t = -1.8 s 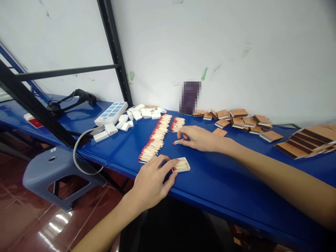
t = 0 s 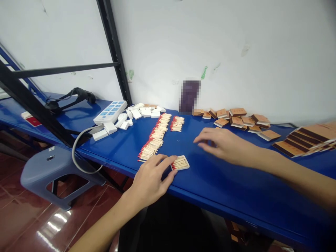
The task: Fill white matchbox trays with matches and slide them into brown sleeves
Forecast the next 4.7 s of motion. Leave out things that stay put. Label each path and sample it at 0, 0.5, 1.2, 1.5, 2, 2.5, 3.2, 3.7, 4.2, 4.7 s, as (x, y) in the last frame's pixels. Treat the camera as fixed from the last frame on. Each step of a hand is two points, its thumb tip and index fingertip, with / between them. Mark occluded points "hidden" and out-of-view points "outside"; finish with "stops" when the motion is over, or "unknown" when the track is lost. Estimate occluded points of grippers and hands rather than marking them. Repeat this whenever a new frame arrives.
white matchbox tray: (180, 163) (181, 164) (180, 165) (181, 164) (179, 166) (178, 169) (176, 168) (176, 169) (175, 166) hidden
brown matchbox sleeve: (213, 148) (209, 161) (196, 163) (195, 159) (195, 160) (192, 167) (188, 168) (188, 167) (187, 164) (193, 196)
left hand: (174, 170)/(177, 158) (174, 170)/(180, 157) (175, 172)/(180, 159) (172, 169)/(179, 163) (178, 173)/(179, 162) (179, 178)/(185, 172) (179, 178)/(177, 173) (177, 174)/(180, 167) (175, 173)/(178, 159) (183, 214)/(185, 173)
right hand: (199, 144)/(194, 144) (213, 163)/(198, 153) (195, 170)/(188, 155) (196, 167)/(187, 153) (195, 170)/(187, 158) (192, 175)/(184, 163) (189, 176)/(179, 168) (189, 174)/(180, 163) (189, 173)/(187, 164) (201, 200)/(194, 203)

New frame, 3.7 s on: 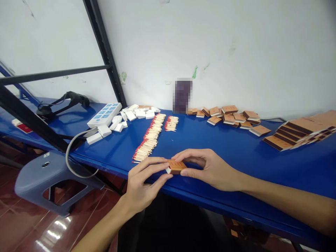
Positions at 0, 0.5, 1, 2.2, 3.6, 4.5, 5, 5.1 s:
brown matchbox sleeve: (177, 167) (177, 164) (179, 194) (278, 137) (278, 141) stops
small bunch of matches: hidden hidden hidden hidden (168, 130) (169, 135) (175, 165) (176, 163)
left hand: (170, 174)/(172, 167) (168, 173)/(171, 159) (177, 213)/(177, 172) (143, 134)/(145, 133) (178, 166)/(177, 165) (172, 166)/(172, 157) (174, 165)/(171, 157) (175, 166)/(172, 157)
right hand: (181, 173)/(173, 163) (182, 172)/(180, 164) (193, 198)/(186, 202) (278, 140)/(280, 138) (174, 130)/(174, 131) (176, 134)/(177, 137) (186, 161)/(189, 163) (180, 147)/(184, 152)

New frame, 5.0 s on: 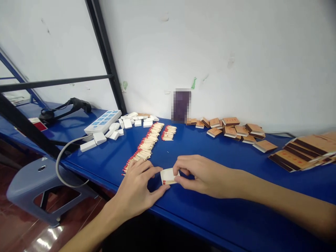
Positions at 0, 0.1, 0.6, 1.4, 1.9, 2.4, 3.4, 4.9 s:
red-tipped match: hidden hidden hidden (170, 146) (168, 174) hidden hidden hidden
red-tipped match: hidden hidden hidden (168, 142) (168, 142) (171, 154) hidden hidden
left hand: (167, 182)/(164, 172) (168, 183)/(165, 173) (165, 180)/(162, 167) (165, 180)/(162, 166) (164, 181)/(163, 170) (165, 180)/(162, 168) (166, 181)/(163, 170) (169, 187)/(172, 171)
right hand: (179, 179)/(183, 181) (175, 162)/(179, 167) (171, 140)/(172, 143) (175, 148)/(179, 151) (174, 170)/(179, 172) (179, 154)/(182, 157) (171, 142)/(172, 143) (173, 142)/(174, 145)

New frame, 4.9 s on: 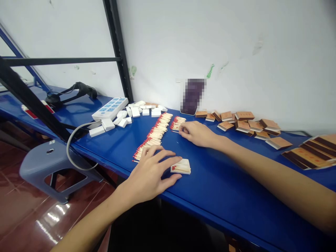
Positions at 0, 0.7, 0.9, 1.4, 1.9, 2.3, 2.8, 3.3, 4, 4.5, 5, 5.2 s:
white matchbox tray: (181, 167) (179, 163) (176, 161) (178, 163) (176, 161) (177, 161) (174, 162) (179, 162) stops
red-tipped match: hidden (177, 136) (181, 142) (185, 143) (179, 154) hidden hidden hidden hidden hidden hidden hidden
red-tipped match: hidden hidden (187, 147) (187, 147) (185, 148) (184, 149) (175, 160) hidden hidden hidden hidden hidden
left hand: (179, 174)/(182, 160) (176, 170)/(179, 160) (173, 169)/(175, 155) (175, 170)/(177, 158) (173, 168)/(175, 151) (175, 169)/(176, 167) (174, 169)/(174, 151) (175, 168)/(181, 160) (176, 170)/(178, 163) (175, 170)/(178, 163) unknown
right hand: (181, 133)/(182, 135) (181, 133)/(182, 137) (181, 137)/(181, 138) (188, 149)/(189, 146) (184, 153)/(187, 158) (190, 149)/(188, 149) (180, 163)/(186, 165) (186, 132)/(183, 130) (181, 126)/(181, 128) (178, 130)/(178, 132) (178, 132)/(178, 134) (179, 134)/(180, 137)

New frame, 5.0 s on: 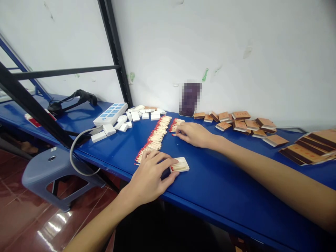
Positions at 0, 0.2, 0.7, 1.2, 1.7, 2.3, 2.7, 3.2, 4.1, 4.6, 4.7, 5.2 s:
small bunch of matches: (176, 134) (176, 137) (181, 141) (182, 141) (179, 141) (177, 157) hidden hidden hidden hidden hidden hidden
small bunch of matches: hidden hidden hidden hidden hidden hidden hidden hidden (179, 141) (181, 153) stops
right hand: (177, 134)/(178, 136) (179, 136)/(180, 139) (182, 140)/(186, 144) (183, 140)/(187, 143) (179, 144)/(183, 145) (184, 162)/(185, 164) (182, 158)/(184, 159) (181, 133)/(180, 133) (181, 139)/(185, 142) (182, 152)/(181, 151) (184, 150)/(185, 150) (187, 154)/(190, 157)

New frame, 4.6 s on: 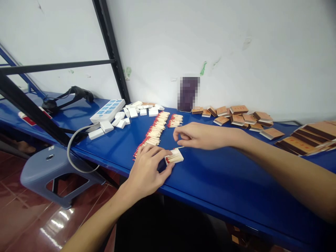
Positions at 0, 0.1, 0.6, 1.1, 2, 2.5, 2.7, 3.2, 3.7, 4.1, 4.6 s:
small bunch of matches: hidden hidden hidden hidden hidden (177, 134) (176, 144) hidden hidden hidden hidden
left hand: (172, 162)/(172, 157) (172, 163)/(172, 159) (171, 161)/(170, 147) (171, 162)/(175, 155) (171, 163)/(176, 155) (172, 163)/(176, 157) (172, 164)/(173, 154) (171, 164)/(174, 160) stops
right hand: (180, 147)/(179, 146) (182, 145)/(182, 145) (185, 149)/(187, 151) (185, 132)/(184, 130) (178, 128)/(176, 130) (181, 134)/(183, 136) (182, 142)/(185, 145) (177, 133)/(177, 135) (176, 128)/(176, 132) (176, 128)/(176, 132) unknown

